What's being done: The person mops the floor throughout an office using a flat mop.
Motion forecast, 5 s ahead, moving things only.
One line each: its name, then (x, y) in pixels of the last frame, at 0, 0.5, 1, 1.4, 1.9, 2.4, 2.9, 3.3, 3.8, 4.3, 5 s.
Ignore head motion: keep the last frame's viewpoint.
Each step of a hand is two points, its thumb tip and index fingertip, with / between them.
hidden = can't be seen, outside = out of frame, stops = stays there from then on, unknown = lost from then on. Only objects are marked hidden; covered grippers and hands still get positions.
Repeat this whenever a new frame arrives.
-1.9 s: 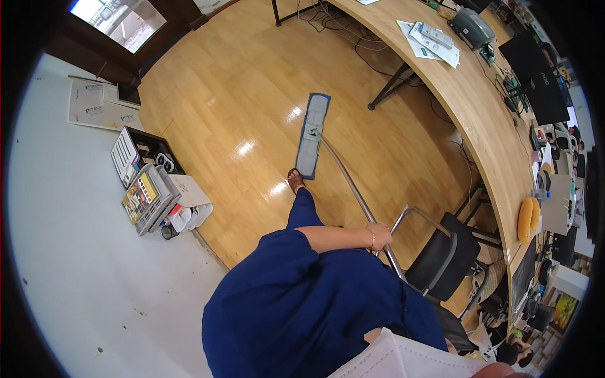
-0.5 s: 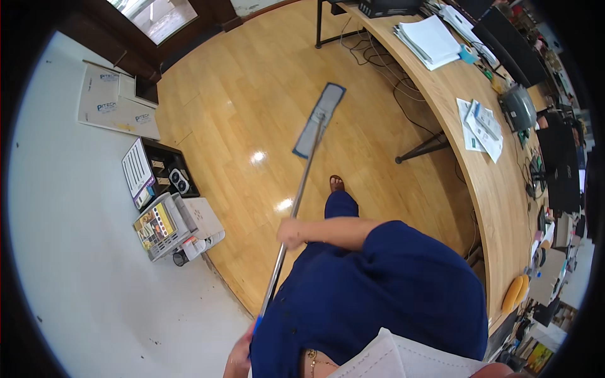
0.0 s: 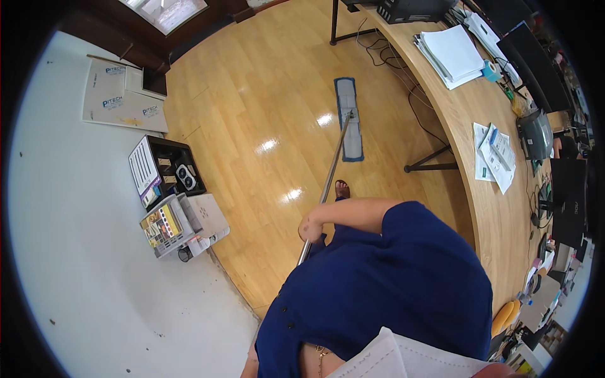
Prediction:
flat mop with blue-edged gray head and metal handle: (349, 119) (343, 148) (363, 92) (381, 58) (368, 84) (373, 120) (407, 102) (373, 130) (341, 98) (332, 56) (247, 152)
left hand: (268, 342)/(281, 326) (244, 352)/(241, 336) (272, 269)/(271, 257) (308, 155)/(305, 147) (293, 248)/(292, 232) (218, 306)/(225, 285) (341, 231)/(341, 213) (263, 301)/(264, 289) (265, 306)/(265, 295) (297, 232)/(296, 227) (320, 362)/(312, 352)
right hand: (317, 243)/(317, 241) (286, 269)/(286, 265) (316, 195)/(316, 194) (340, 115)/(339, 116) (332, 172)/(334, 172) (296, 227)/(300, 225) (379, 171)/(378, 171) (319, 227)/(320, 226) (304, 216)/(303, 215) (317, 152)/(315, 153) (307, 278)/(308, 275)

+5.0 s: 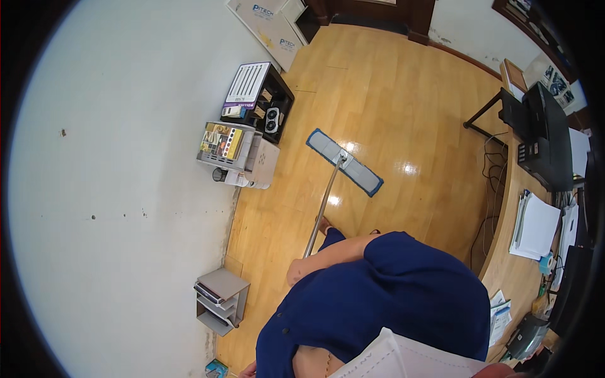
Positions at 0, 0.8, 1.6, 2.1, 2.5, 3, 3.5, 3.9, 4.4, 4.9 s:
flat mop with blue-edged gray head and metal handle: (343, 162) (296, 75) (292, 21) (287, 25) (280, 48) (291, 41) (309, 3) outside outside outside
left hand: (252, 349)/(252, 337) (233, 187)/(243, 185) (258, 78)/(261, 82) (254, 95)/(261, 97) (215, 154)/(224, 156) (210, 139)/(220, 141) (287, 55)/(290, 58) (269, 52)/(274, 55) (258, 51)/(260, 50) (282, 29)/(287, 33)
right hand: (297, 284)/(299, 282) (278, 152)/(279, 153) (290, 80)/(290, 80) (288, 87)/(290, 87) (262, 133)/(265, 133) (261, 121)/(263, 122) (294, 57)/(295, 58) (284, 50)/(291, 54) (276, 48)/(276, 53) (283, 30)/(278, 34)

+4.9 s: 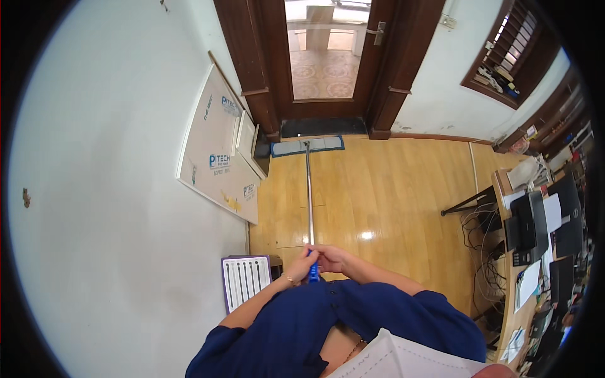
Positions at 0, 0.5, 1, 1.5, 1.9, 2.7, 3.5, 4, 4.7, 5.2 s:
flat mop with blue-edged gray head and metal handle: (307, 146) (321, 185) (369, 271) (374, 201) (374, 145) (372, 207) (363, 131) (356, 116) (343, 93) (336, 88)
left hand: (312, 250)/(317, 250) (355, 261)/(363, 251) outside (381, 297)/(382, 297) (367, 206)/(369, 208) (401, 336)/(398, 331) (373, 208)/(372, 207) (376, 183)/(374, 183) (371, 161)/(371, 161) (364, 150)/(366, 150)
right hand: (309, 246)/(304, 253) (380, 316)/(375, 310) outside (412, 358)/(410, 349) (395, 250)/(390, 247) outside (412, 248)/(405, 246) (414, 223)/(408, 220) (421, 174)/(413, 180) (409, 161)/(404, 165)

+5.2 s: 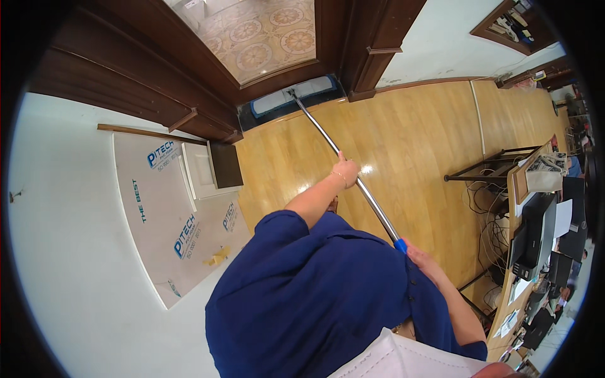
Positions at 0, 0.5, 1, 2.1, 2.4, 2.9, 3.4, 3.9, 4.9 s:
flat mop with blue-edged gray head and metal handle: (293, 95) (284, 97) (289, 105) (321, 95) (316, 86) (322, 96) (356, 150) (365, 167) (333, 127)
left hand: (351, 178)/(354, 174) (349, 180)/(349, 178) (355, 192)/(353, 193) (371, 195)/(371, 194) (364, 181)/(365, 179) (361, 189)/(363, 184) (389, 246)/(387, 240) (403, 265)/(401, 262) (380, 231)/(378, 229)
right hand: (410, 252)/(403, 242) (413, 251)/(405, 242) (419, 267)/(410, 257) (432, 274)/(424, 264) (425, 252)/(415, 245) (420, 266)/(413, 256) (439, 326)/(435, 315) (446, 339)/(439, 331) (433, 302)/(426, 295)

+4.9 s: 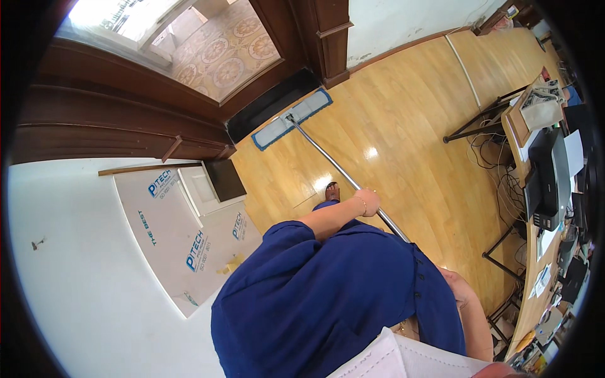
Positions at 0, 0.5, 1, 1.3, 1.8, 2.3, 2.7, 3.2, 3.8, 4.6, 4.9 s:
flat mop with blue-edged gray head and metal handle: (292, 119) (291, 120) (271, 114) (260, 108) (254, 110) (273, 101) (328, 155) (411, 227) (419, 176) (403, 116) (409, 170)
left hand: (371, 208)/(370, 207) (370, 213)/(369, 211) (347, 193)/(345, 190) (328, 176)/(329, 174) (332, 179)/(333, 175) (334, 174)/(335, 172) (371, 240)/(370, 237) (410, 329)/(409, 324) (421, 260)/(421, 257) (397, 205)/(396, 202) (410, 276)/(410, 273)
right hand: (437, 274)/(429, 267) (435, 280)/(428, 272) (413, 258)/(407, 247) (395, 232)/(385, 225) (398, 240)/(390, 232) (392, 246)/(384, 236) (420, 324)/(417, 312) outside (443, 347)/(449, 339) (421, 294)/(425, 279) (431, 363)/(432, 352)

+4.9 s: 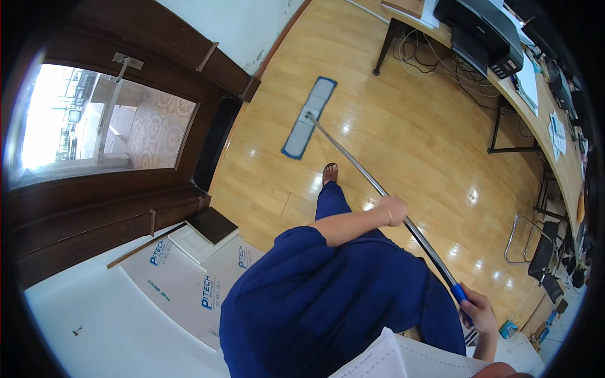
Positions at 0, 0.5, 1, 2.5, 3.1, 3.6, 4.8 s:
flat mop with blue-edged gray head and metal handle: (310, 117) (348, 133) (375, 182) (298, 136) (248, 120) (233, 111) (246, 10)
left hand: (396, 214)/(395, 213) (401, 222)/(404, 215) (401, 245)/(408, 246) (290, 182)/(296, 187) (224, 268)/(230, 261) (203, 277)/(208, 265) (177, 120)/(186, 119)
right hand: (464, 302)/(461, 287) (459, 301)/(458, 282) (460, 295)/(448, 300) (274, 264)/(273, 252) (249, 211)/(241, 204) (238, 212)/(237, 212) (225, 96)/(223, 98)

